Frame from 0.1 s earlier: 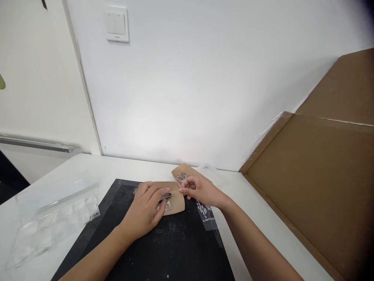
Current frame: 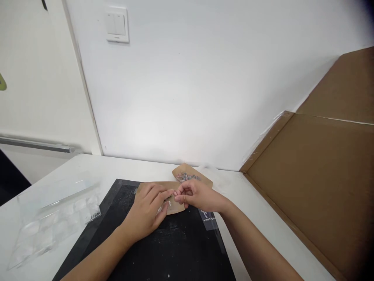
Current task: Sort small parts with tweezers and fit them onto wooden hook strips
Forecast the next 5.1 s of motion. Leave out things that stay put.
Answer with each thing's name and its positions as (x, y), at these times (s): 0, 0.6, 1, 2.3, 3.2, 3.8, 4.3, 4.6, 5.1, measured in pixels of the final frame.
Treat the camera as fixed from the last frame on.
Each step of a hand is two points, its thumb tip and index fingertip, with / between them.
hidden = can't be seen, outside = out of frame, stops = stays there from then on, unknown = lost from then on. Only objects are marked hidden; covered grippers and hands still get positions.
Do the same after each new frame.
dark metal tweezers: (164, 197) (157, 200) (151, 203) (168, 196) stops
small translucent part: (175, 193) (172, 197) (167, 192) (178, 195) (177, 194) (178, 190) (175, 192) stops
left hand: (167, 204)/(175, 193) (165, 201)/(174, 194) (164, 197)/(168, 194) (168, 199)/(170, 194) stops
right hand: (175, 199)/(181, 202) (168, 206)/(173, 201) (168, 191)/(168, 195) (182, 195)/(179, 196) (180, 195)/(182, 202) stops

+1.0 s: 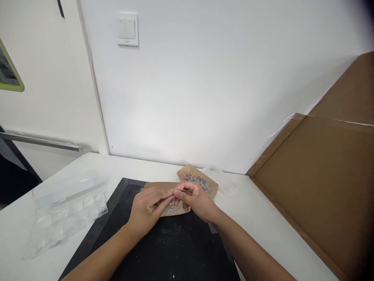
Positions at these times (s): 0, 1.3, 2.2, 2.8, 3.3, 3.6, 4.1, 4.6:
dark metal tweezers: (158, 203) (174, 196) stops
small translucent part: (174, 193) (184, 196) (183, 195) (184, 191) (181, 193) (181, 192) (180, 195) (180, 195)
right hand: (175, 192)/(175, 195) (188, 196)/(185, 197) (186, 196)/(188, 203) stops

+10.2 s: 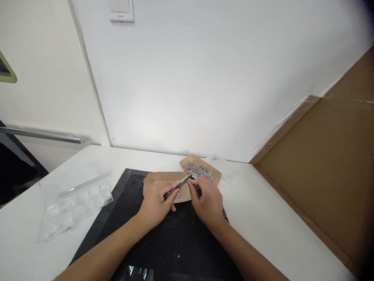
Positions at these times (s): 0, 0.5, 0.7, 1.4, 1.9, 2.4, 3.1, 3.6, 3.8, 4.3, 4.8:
small translucent part: (188, 181) (188, 181) (181, 187) (186, 184) (182, 187) (184, 186) (186, 183) (187, 183) (187, 183) (183, 184) (187, 183)

